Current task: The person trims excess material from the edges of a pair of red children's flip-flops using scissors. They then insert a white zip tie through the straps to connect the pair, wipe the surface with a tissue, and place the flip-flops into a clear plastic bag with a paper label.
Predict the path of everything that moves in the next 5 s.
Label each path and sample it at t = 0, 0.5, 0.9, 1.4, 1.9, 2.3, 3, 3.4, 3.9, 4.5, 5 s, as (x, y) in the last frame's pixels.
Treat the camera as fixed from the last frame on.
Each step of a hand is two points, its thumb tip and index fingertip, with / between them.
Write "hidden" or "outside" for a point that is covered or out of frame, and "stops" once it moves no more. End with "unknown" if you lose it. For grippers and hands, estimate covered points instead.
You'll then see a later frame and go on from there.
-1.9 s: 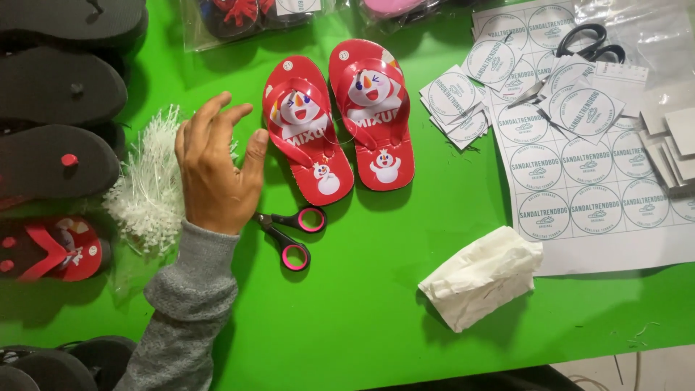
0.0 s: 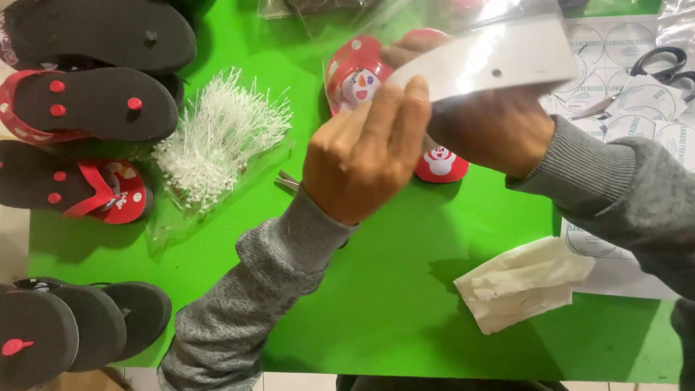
pair of red children's flip-flops: (393, 103) (393, 103) (393, 103) (393, 103) (417, 117) (463, 118) (351, 72) (326, 31) (338, 22) (424, 30) (467, 46)
clear plastic bag with white header: (456, 33) (452, 71) (332, 39) (314, 38) (318, 44) (339, 53) (294, 28) (343, 21) (367, 38) outside outside
left hand: (411, 89)/(418, 87) (528, 138)/(530, 152) outside outside/(217, 32) outside/(235, 40) outside/(293, 39) (435, 23)/(448, 27) (489, 44)/(479, 56) (436, 276)/(402, 85) (389, 48)/outside (427, 32)/outside

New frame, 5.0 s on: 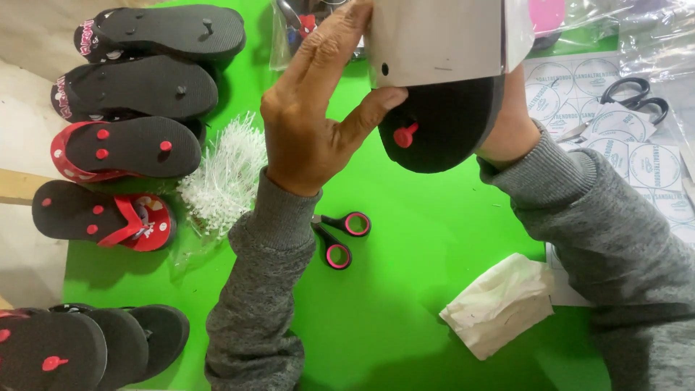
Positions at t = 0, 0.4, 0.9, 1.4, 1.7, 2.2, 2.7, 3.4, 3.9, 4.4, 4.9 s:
pair of red children's flip-flops: (440, 92) (451, 82) (466, 23) (367, 105) (380, 123) (375, 130) (372, 130) stops
clear plastic bag with white header: (445, 27) (471, 41) (531, 89) (408, 133) (412, 146) (406, 155) (402, 156) (399, 159) (398, 162) (390, 163) (396, 157)
left hand: (399, 87)/(360, 13) (401, 86)/(391, 66) (440, 158)/(432, 168) (473, 304)/(439, 300) (391, 226)/(377, 204) (372, 195)/(344, 143) (367, 192)/(338, 142) (367, 195)/(339, 143) (364, 193)/(335, 140) (362, 193)/(332, 141) (427, 279)/(411, 192)
right hand: (384, 69)/(377, 61) (423, 85)/(416, 86) (383, 50)/(370, 63) (364, 94)/(378, 124) (383, 156)/(374, 108) (397, 187)/(393, 122) (433, 193)/(431, 153) (430, 187)/(432, 142) (401, 218)/(382, 189) (418, 232)/(386, 202) (605, 189)/(614, 153)

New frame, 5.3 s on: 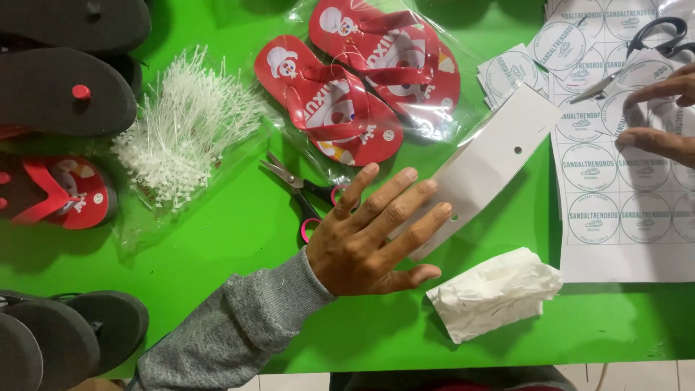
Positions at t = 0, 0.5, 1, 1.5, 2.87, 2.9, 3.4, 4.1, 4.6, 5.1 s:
clear plastic bag with white header: (400, 114) (398, 113) (400, 113) (400, 110) (392, 110) (391, 112) (374, 108) (374, 95) (371, 90) (371, 90)
square paper label with round logo: (662, 116) (662, 116) (662, 120) (631, 118) (355, 111) (347, 102) (306, 84) (300, 65) (296, 56) (294, 44)
left hand: (442, 275)/(447, 210) (442, 264)/(444, 205) (441, 266)/(442, 204) (442, 265)/(443, 203) (422, 248)/(486, 230) (422, 250)/(487, 232) (414, 240)/(477, 229) (427, 231)/(474, 223) (428, 226)/(471, 221) (436, 221)/(468, 219)
right hand: (625, 144)/(634, 100) (629, 155)/(630, 92) (628, 158)/(622, 96) (623, 150)/(620, 92) (412, 181)/(382, 115) (401, 170)/(372, 107) (389, 158)/(353, 113) (341, 161)/(311, 106) (323, 157)/(309, 80) (307, 143)/(314, 65)

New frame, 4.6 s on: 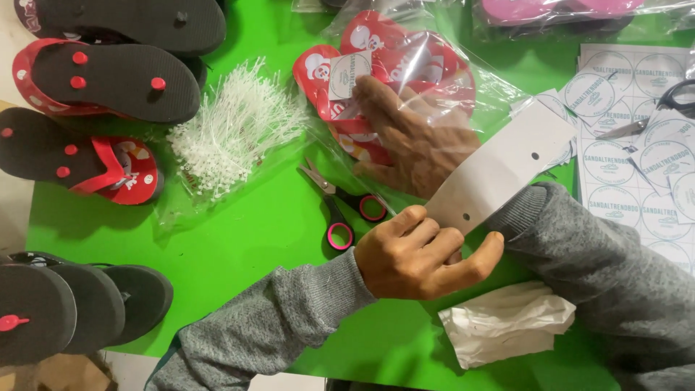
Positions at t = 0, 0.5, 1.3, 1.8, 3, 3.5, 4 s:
pair of red children's flip-flops: (382, 87) (382, 87) (382, 87) (382, 87) hidden hidden (482, 46)
clear plastic bag with white header: (418, 111) (418, 111) (416, 115) (421, 121) hidden hidden (479, 44)
left hand: (456, 240)/(497, 241) (464, 236)/(494, 238) (454, 236)/(490, 237) (469, 251)/(464, 180) unknown
right hand: (358, 168)/(358, 98) (344, 154)/(366, 85) (405, 182)/(384, 137) (538, 148)/(558, 94) unknown

